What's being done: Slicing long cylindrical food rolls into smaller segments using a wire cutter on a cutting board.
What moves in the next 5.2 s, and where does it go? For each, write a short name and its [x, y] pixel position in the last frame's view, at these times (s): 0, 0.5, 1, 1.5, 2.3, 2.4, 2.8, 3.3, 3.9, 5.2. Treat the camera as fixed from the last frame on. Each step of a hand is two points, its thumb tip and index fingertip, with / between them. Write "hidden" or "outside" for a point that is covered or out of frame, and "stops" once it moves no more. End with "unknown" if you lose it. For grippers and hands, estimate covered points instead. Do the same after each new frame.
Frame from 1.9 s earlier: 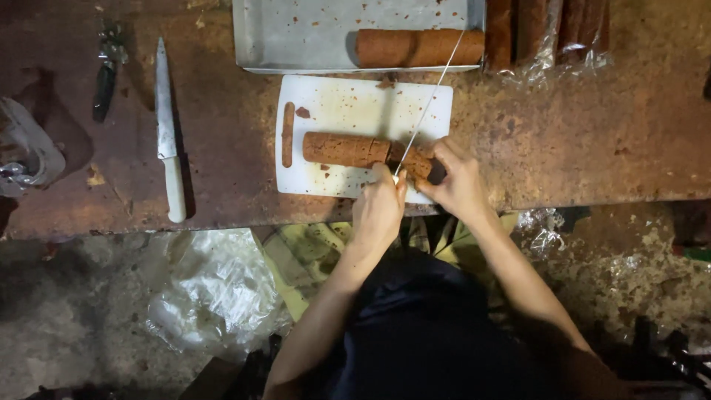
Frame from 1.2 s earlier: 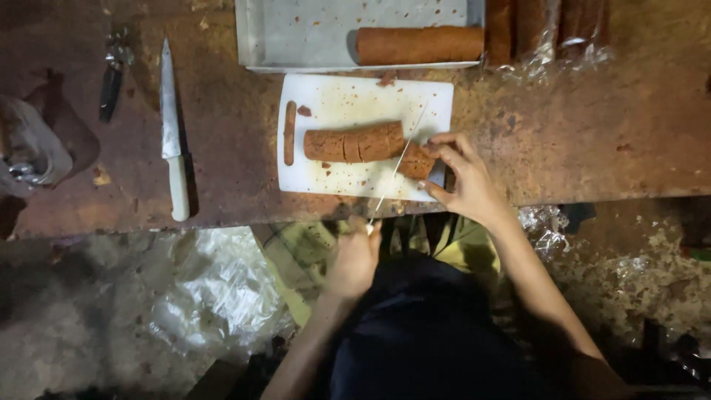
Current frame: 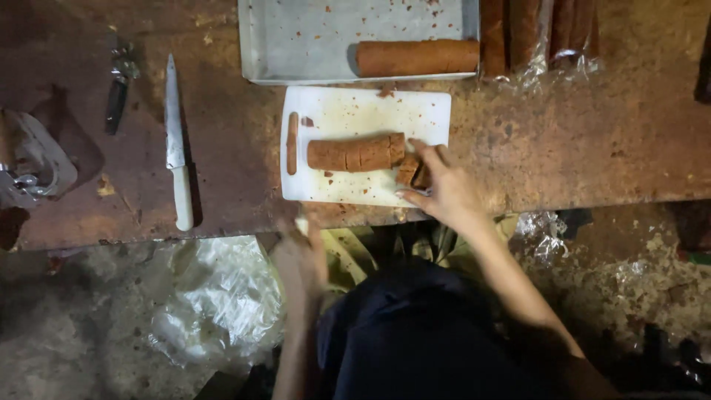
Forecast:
white-handled slicing knife: [300, 194] [259, 155] [259, 155] [259, 155] [259, 155] [259, 155] [259, 155] [259, 155] [259, 155] [320, 153]
brown cake roll: [367, 154] [359, 156] [388, 3] [398, 20] [404, 24] stops
brown cake roll: hidden hidden hidden outside [438, 57] [405, 110] [377, 156] [380, 139] [365, 153] [360, 156]
clear plastic wrapper: hidden hidden hidden outside [444, 59] [411, 111] [372, 158] [197, 221] [209, 303] [209, 303]
left hand: [323, 223]/[303, 231] [343, 179]/[306, 131] [372, 29]/outside [371, 39]/[362, 6] [363, 117]/[351, 95] [382, 130]/[366, 107] [344, 154]/[348, 148] [157, 280]/[152, 287] [224, 318]/[220, 334] [322, 187]/[313, 197]
right hand: [406, 194]/[410, 148] [390, 179]/[374, 132] [415, 21]/outside outside [408, 109]/[420, 84] [377, 142]/[388, 110] [360, 175]/[383, 124] [385, 167]/[369, 117] [366, 180]/[348, 137] [335, 173]/[333, 143]

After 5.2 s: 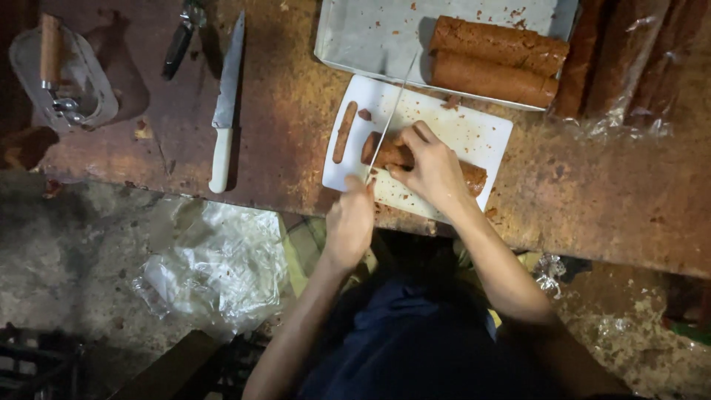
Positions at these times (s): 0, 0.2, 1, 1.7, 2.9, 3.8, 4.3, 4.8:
white-handled slicing knife: [378, 150] [356, 209] [383, 169] [420, 134] [413, 177] [435, 158] [415, 202] [438, 183]
left hand: [374, 185]/[360, 192] [356, 252]/[333, 240] [380, 208]/[366, 209] [411, 181]/[397, 184] [403, 215]/[390, 217] [425, 200]/[411, 203] [408, 244]/[391, 253] [429, 216]/[413, 214]
right hand: [391, 175]/[399, 145] [392, 169]/[400, 144] [402, 174]/[412, 149] [423, 182]/[433, 157] [429, 185]/[443, 158] [442, 192]/[458, 166] [456, 201]/[468, 172] [454, 201]/[470, 177]

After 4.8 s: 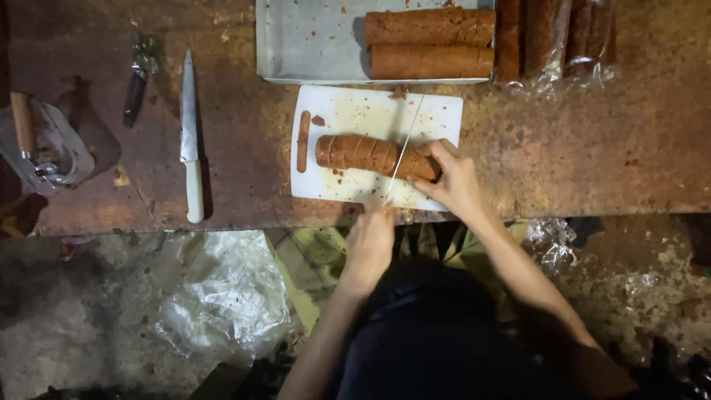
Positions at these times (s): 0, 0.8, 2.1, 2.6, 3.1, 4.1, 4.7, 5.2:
white-handled slicing knife: [396, 172] [437, 134] [455, 145] [401, 225] [258, 147] [197, 62] stops
brown cake roll: [379, 156] [383, 155] [382, 154] [387, 152] [378, 153] outside stops
brown cake roll: hidden hidden hidden hidden hidden outside outside [376, 172]
clear plastic wrapper: hidden hidden hidden hidden hidden outside outside [377, 183]
left hand: [392, 206]/[380, 207] [422, 174]/[407, 181] [429, 189]/[415, 195] [381, 269]/[369, 274] [301, 193]/[254, 188] [378, 3]/outside [249, 99]/[262, 100] [352, 141]/[363, 149]
right hand: [415, 186]/[422, 160] [426, 184]/[439, 163] [434, 185]/[442, 166] [447, 185]/[455, 163] [415, 197]/[414, 139] outside outside [365, 159]/[383, 106]

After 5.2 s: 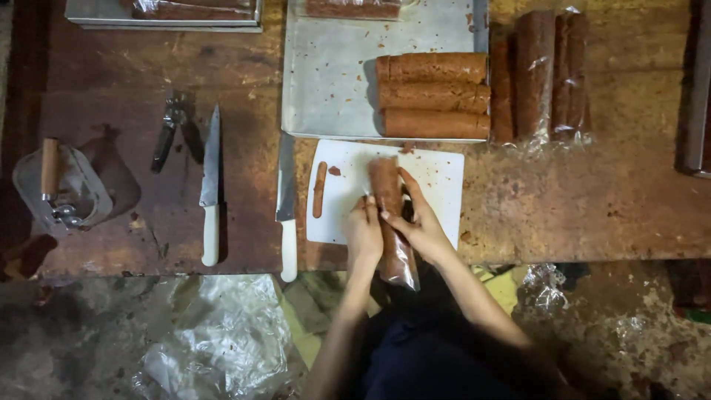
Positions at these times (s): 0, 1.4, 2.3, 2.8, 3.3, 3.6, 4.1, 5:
white-handled slicing knife: [287, 200] [287, 200] [282, 206] [348, 184] [343, 213] [335, 259] [363, 184] [377, 189]
brown cake roll: [392, 222] [391, 206] [386, 208] [391, 204] stops
clear plastic wrapper: [394, 233] [214, 356] stops
left hand: [371, 195]/[378, 201] [277, 385]/[266, 373] [304, 244]/[278, 230] [350, 219]/[340, 228] [346, 249]/[331, 245] [337, 306]/[313, 291] [364, 216]/[355, 224] [375, 227]/[367, 235]
right hand: [384, 211]/[399, 166] [380, 223]/[377, 181] [369, 229]/[359, 189] [361, 223]/[362, 194] [359, 223]/[364, 196] [366, 226]/[366, 195] [375, 223]/[376, 194] [390, 225]/[393, 196]

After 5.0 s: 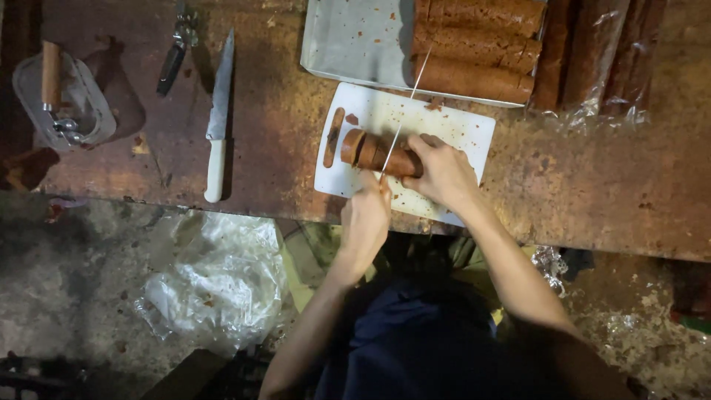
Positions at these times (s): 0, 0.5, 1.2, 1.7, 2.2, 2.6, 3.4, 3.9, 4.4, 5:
white-handled slicing knife: [394, 142] [367, 216] [411, 140] [375, 218] [429, 131] [387, 216] [429, 158] [399, 214] [456, 149] [409, 218]
brown cake roll: [404, 159] [404, 157] [407, 157] [411, 160] [413, 160] [407, 158] [413, 161] [422, 164] stops
left hand: [387, 183]/[376, 191] [362, 258]/[356, 264] [405, 181]/[394, 189] [370, 264]/[354, 261] [417, 174]/[403, 180] [383, 249]/[369, 260] [421, 196]/[409, 201] [395, 249]/[379, 253] [444, 187]/[428, 191] [400, 256]/[385, 255]
right hand: [402, 184]/[410, 154] [404, 183]/[409, 151] [414, 184]/[424, 156] [419, 193]/[428, 155] [428, 192]/[439, 162] [430, 190]/[441, 163] [438, 193]/[453, 173] [444, 199]/[459, 170] [448, 192]/[462, 176] [461, 201]/[470, 172]

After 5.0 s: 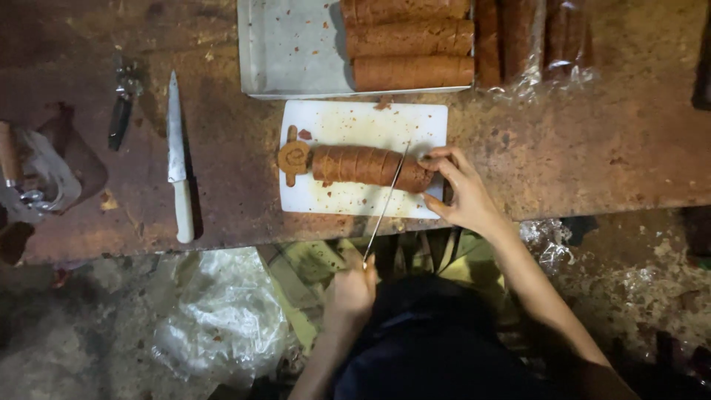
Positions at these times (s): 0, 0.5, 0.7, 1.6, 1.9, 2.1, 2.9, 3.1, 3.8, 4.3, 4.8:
white-handled slicing knife: [380, 220] [424, 149] [409, 184] [246, 156] [246, 146] stops
brown cake roll: [370, 167] [370, 167] [369, 167] [358, 168] [350, 164] [345, 157] [307, 26] [294, 7] [297, 35] stops
brown cake roll: hidden hidden hidden hidden hidden hidden outside outside outside [376, 167] [356, 171]
clear plastic wrapper: hidden hidden hidden hidden hidden hidden outside outside outside [337, 209] [179, 249]
left hand: [375, 261]/[360, 262] [414, 191]/[402, 197] [401, 224]/[388, 231] [280, 193]/[237, 182] [299, 175]/[297, 151] [314, 184]/[319, 137] [332, 93]/[303, 76] [320, 88]/[295, 60] [307, 127]/[281, 103] [311, 181]/[324, 171] [182, 323]/[175, 320]
right hand: [421, 195]/[422, 165] [418, 193]/[429, 173] [418, 191]/[428, 174] [410, 200]/[405, 157] [399, 201]/[395, 152] [394, 194]/[391, 156] outside outside [299, 8]/outside [358, 184]/[363, 155] [356, 192]/[338, 153]

